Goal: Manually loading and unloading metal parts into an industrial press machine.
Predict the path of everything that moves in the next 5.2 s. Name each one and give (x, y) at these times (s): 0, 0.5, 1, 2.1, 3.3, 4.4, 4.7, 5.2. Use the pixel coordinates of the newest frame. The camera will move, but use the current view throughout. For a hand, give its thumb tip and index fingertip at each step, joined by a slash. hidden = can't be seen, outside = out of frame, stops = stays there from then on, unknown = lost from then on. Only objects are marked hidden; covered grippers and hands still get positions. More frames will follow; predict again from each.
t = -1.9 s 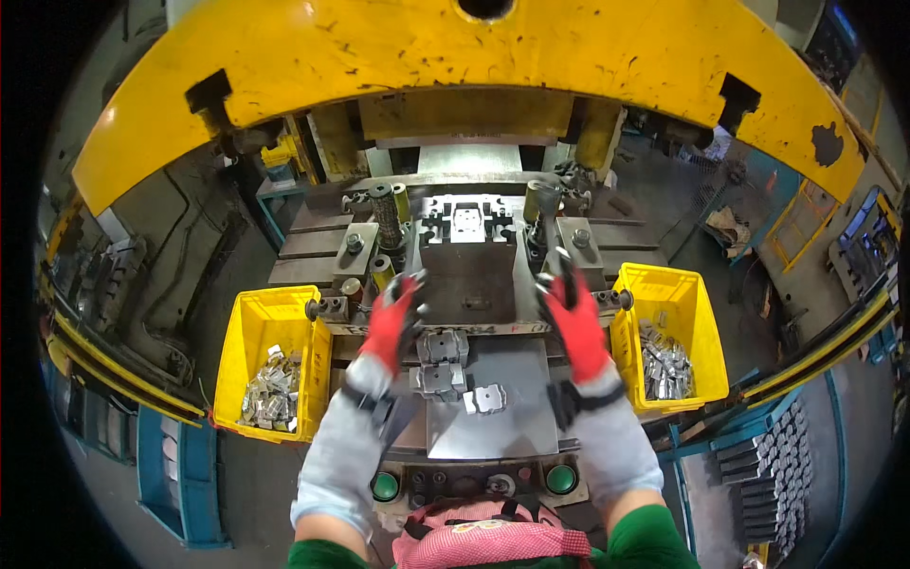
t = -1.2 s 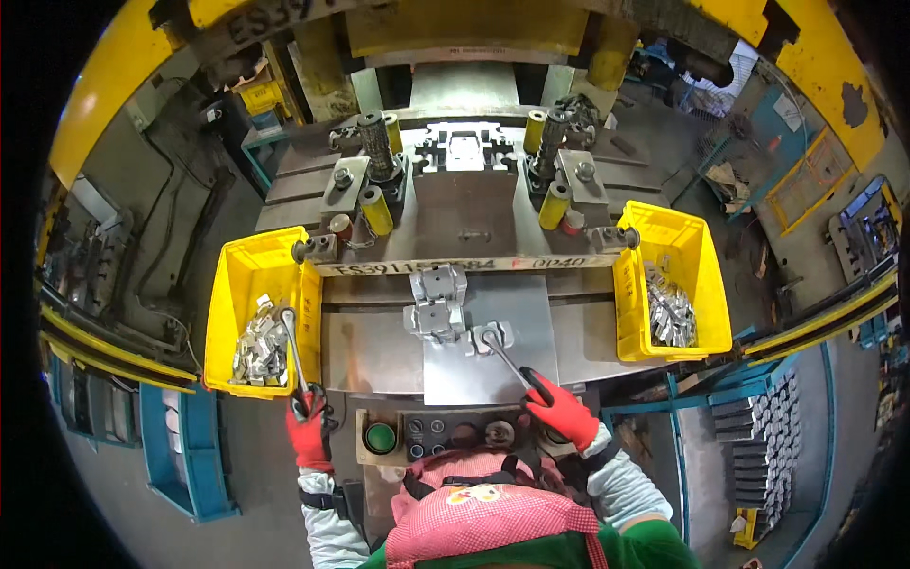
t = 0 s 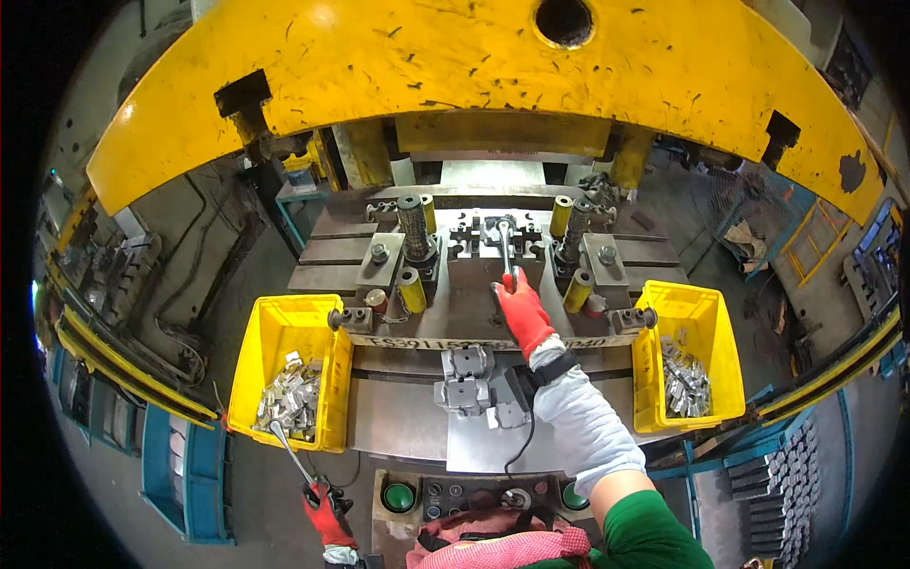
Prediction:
metal magnetic pickup wand: (290, 452) (293, 455) (294, 460) (356, 474) (300, 484) (299, 427) (309, 404) (301, 419)
metal magnetic pickup wand: (506, 250) (501, 253) (520, 245) (608, 473) (698, 465) (691, 412) (531, 438) (541, 265)
stamped metal blank: (505, 415) (505, 415) (505, 415) (505, 415) (505, 415) (505, 415) (512, 412) (521, 232)
left hand: (317, 481)/(317, 483) (321, 483)/(322, 486) (324, 490)/(322, 491) (386, 495)/(361, 487) (339, 501)/(335, 498) (311, 453)/(317, 456) (331, 456)/(334, 446) (342, 468)/(335, 452)
right hand: (497, 285)/(518, 268) (491, 289)/(512, 270) (527, 277)/(533, 270) (579, 493)/(608, 485) (661, 472)/(678, 471) (671, 447)/(688, 431) (554, 480)/(559, 452) (549, 317)/(552, 296)

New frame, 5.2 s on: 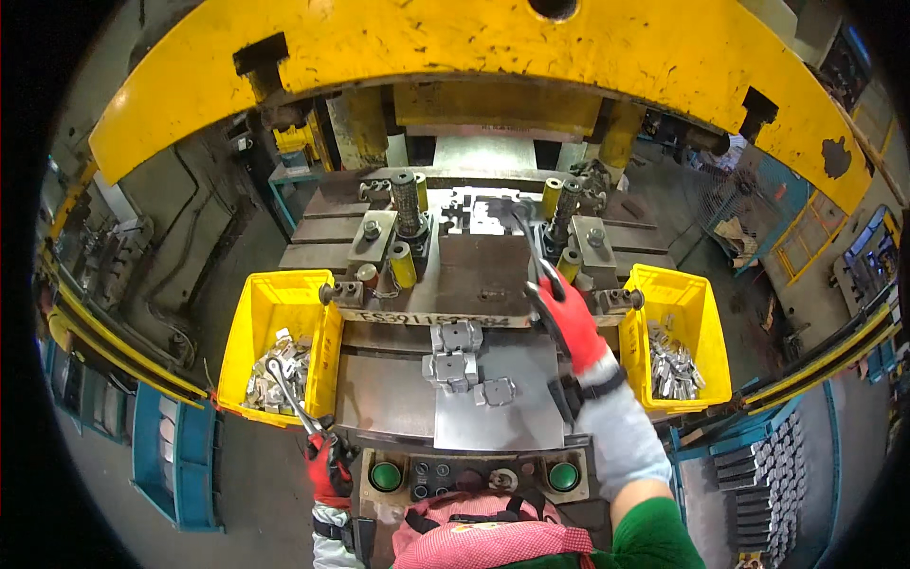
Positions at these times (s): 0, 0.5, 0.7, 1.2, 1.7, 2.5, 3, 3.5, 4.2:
metal magnetic pickup wand: (290, 394) (283, 437) (293, 460) (346, 459) (343, 456) (345, 478) (453, 234) (350, 288) (294, 395)
metal magnetic pickup wand: (530, 242) (514, 227) (621, 302) (594, 455) (595, 457) (613, 458) (535, 231) (650, 297) (525, 407)
stamped metal blank: (512, 211) (495, 211) (483, 212) (483, 212) (483, 212) (483, 212) (483, 212) hidden hidden
small metal bracket: hidden hidden hidden hidden hidden hidden (465, 210) (347, 234) hidden
small metal bracket: hidden hidden hidden hidden hidden hidden (521, 211) (648, 252) hidden
left hand: (330, 444)/(323, 428) (313, 467)/(309, 464) (325, 479)/(323, 481) (382, 475)/(360, 474) (381, 475)/(351, 472) (373, 496)/(365, 486) (440, 286)/(441, 279) (373, 347)/(364, 322) (319, 443)/(319, 426)
right hand: (537, 292)/(541, 273) (520, 258)/(523, 252) (603, 344)/(622, 325) (576, 476)/(594, 465) (566, 478)/(595, 468) (605, 472)/(609, 470) (541, 281)/(547, 261) (628, 350)/(646, 325) (543, 447)/(541, 424)

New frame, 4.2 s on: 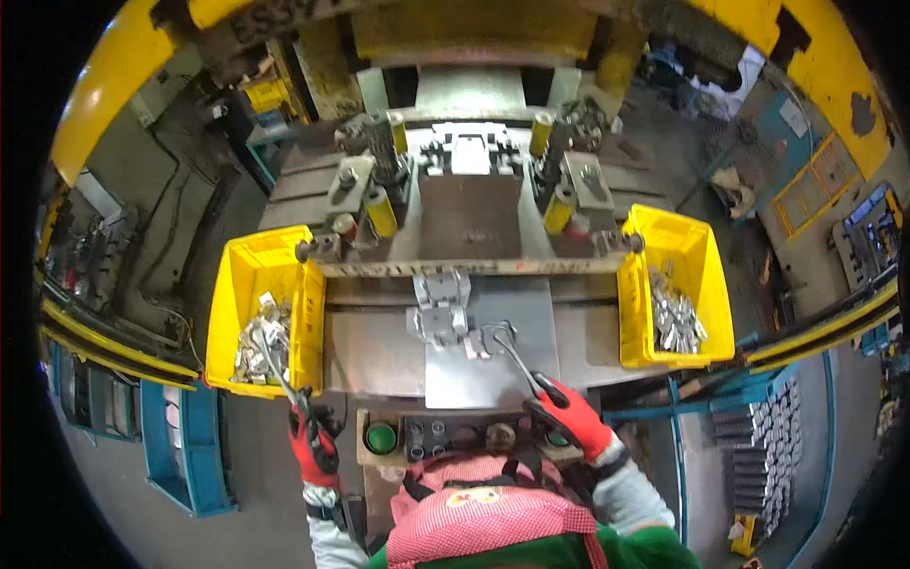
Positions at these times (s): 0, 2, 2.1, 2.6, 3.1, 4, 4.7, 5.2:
metal magnetic pickup wand: (274, 366) (343, 427) (347, 425) (340, 426) (312, 442) (319, 247) (298, 351) (302, 356)
metal magnetic pickup wand: (518, 361) (595, 412) (596, 413) (592, 411) (638, 412) (655, 244) (514, 364) (499, 156)
stamped metal blank: (493, 337) (469, 155) (469, 155) (469, 155) (469, 155) hidden hidden hidden
stamped metal blank: hidden (487, 345) (487, 345) (487, 345) (487, 345) (487, 345) (491, 340) (488, 135)
left hand: (304, 414)/(304, 396) (376, 438)/(352, 440) (377, 438)/(350, 439) (373, 432)/(362, 435) (337, 449)/(343, 454) (333, 313)/(326, 294) (320, 400)/(320, 394) (327, 403)/(329, 397)
right hand: (538, 405)/(536, 380) (567, 430)/(592, 421) (568, 431)/(593, 423) (566, 432)/(592, 425) (629, 426)/(626, 427) (630, 304)/(647, 277) (535, 406)/(537, 377) (501, 194)/(507, 186)

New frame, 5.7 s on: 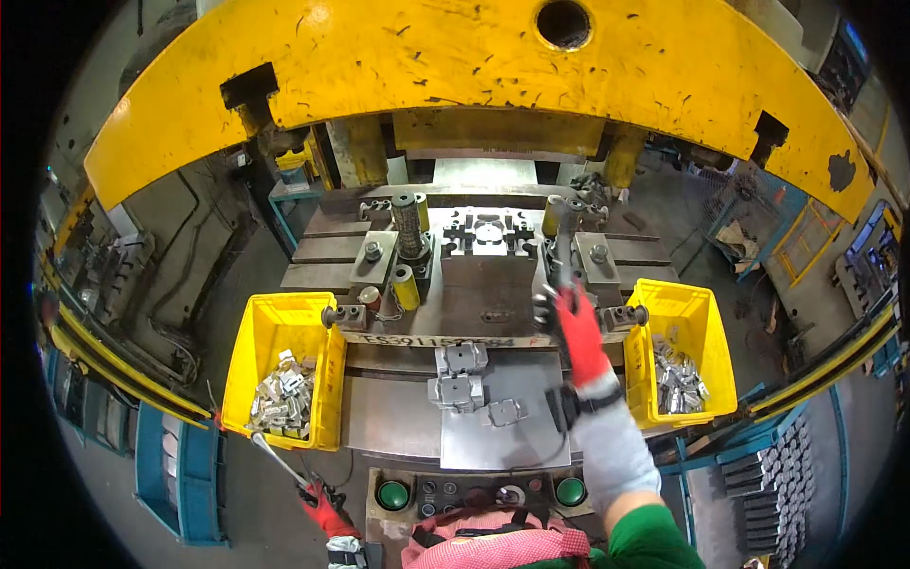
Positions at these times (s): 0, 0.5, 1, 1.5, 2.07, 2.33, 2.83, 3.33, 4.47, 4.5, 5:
metal magnetic pickup wand: (280, 459) (358, 478) (352, 470) (354, 468) (292, 485) (404, 315) (425, 250) (301, 426) (305, 444) (306, 446) (352, 485)
metal magnetic pickup wand: (564, 249) (605, 473) (603, 472) (603, 472) (691, 470) (616, 313) (570, 250) (599, 427) (512, 242) (517, 242) (670, 465)
stamped metal blank: (502, 413) (502, 413) (502, 413) (502, 413) (502, 413) (502, 413) (502, 413) (502, 413) (496, 228) stops
left hand: (314, 483)/(307, 482) (383, 491)/(368, 492) (391, 492)/(355, 484) (391, 488)/(360, 482) (325, 502)/(326, 503) (401, 372)/(399, 357) (428, 298)/(430, 288) (314, 467)/(321, 463) (336, 480)/(334, 470) (334, 481)/(332, 473) (372, 497)/(367, 502)
right hand: (559, 301)/(567, 284) (598, 489)/(622, 478) (578, 492)/(606, 483) (577, 492)/(600, 487) (662, 473)/(670, 472) (607, 358)/(615, 331) (567, 319)/(583, 288) (603, 474)/(612, 454) (520, 264)/(521, 266) (526, 268)/(527, 265) (642, 479)/(659, 474)

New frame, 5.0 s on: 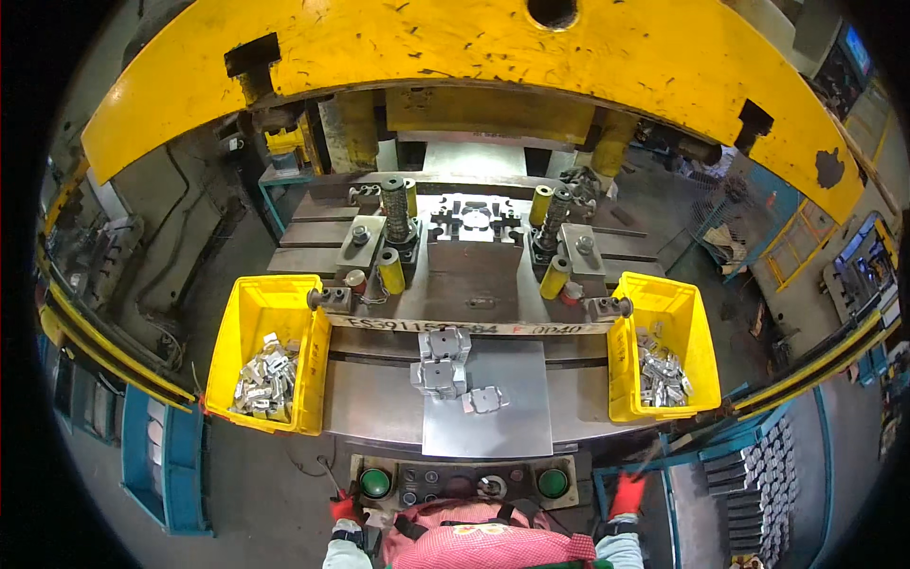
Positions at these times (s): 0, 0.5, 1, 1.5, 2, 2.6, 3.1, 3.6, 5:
metal magnetic pickup wand: (330, 475) (333, 467) (331, 468) (335, 470) (389, 283) (324, 307) (284, 393) (295, 401) (305, 473)
metal magnetic pickup wand: (648, 457) (582, 463) (583, 463) (586, 464) (561, 273) (648, 319) (503, 417) (522, 253) (680, 438)
stamped metal blank: (483, 400) (483, 400) (483, 400) (483, 400) (483, 400) (483, 400) (483, 400) (509, 226) (470, 218)
left hand: (350, 488)/(346, 492) (371, 493)/(343, 479) (368, 480)/(344, 479) (347, 483)/(343, 486) (392, 343)/(387, 329) (345, 376)/(332, 350) (303, 446)/(309, 433) (331, 451)/(327, 435) (337, 486)/(327, 488)
right hand: (621, 470)/(637, 465) (556, 483)/(584, 473) (555, 484)/(582, 477) (569, 476)/(584, 472) (570, 327)/(575, 307) (626, 368)/(637, 351) (525, 454)/(527, 431) (531, 299)/(527, 283) (638, 454)/(660, 447)

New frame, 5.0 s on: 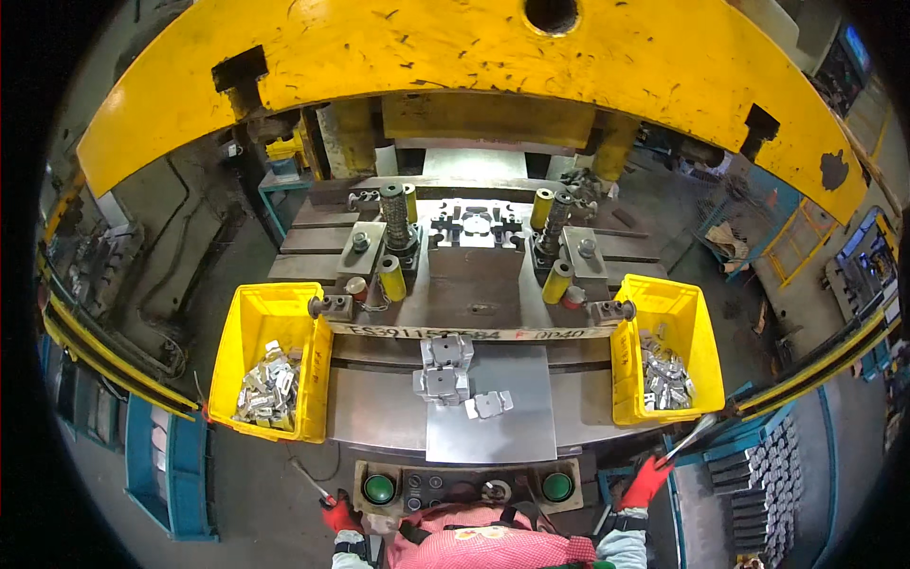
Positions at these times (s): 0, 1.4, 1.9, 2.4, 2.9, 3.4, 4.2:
metal magnetic pickup wand: (310, 478) (335, 468) (294, 455) (460, 225) (276, 416) (289, 415) (282, 445)
metal magnetic pickup wand: (685, 441) (585, 462) (698, 392) (513, 225) (640, 410) (533, 403) (494, 235)
stamped metal blank: (488, 405) (488, 405) (488, 405) (488, 405) (488, 405) (511, 380) (478, 221)
left hand: (342, 491)/(333, 493) (371, 483)/(345, 479) (310, 458)/(305, 448) (452, 258)/(452, 252) (291, 450)/(300, 451) (320, 458)/(317, 443) (313, 476)/(312, 475)
right hand: (644, 457)/(665, 450) (560, 480)/(579, 476) (657, 422)/(673, 418) (507, 262)/(510, 254) (622, 451)/(640, 430) (553, 445)/(551, 422) (498, 263)/(500, 260)

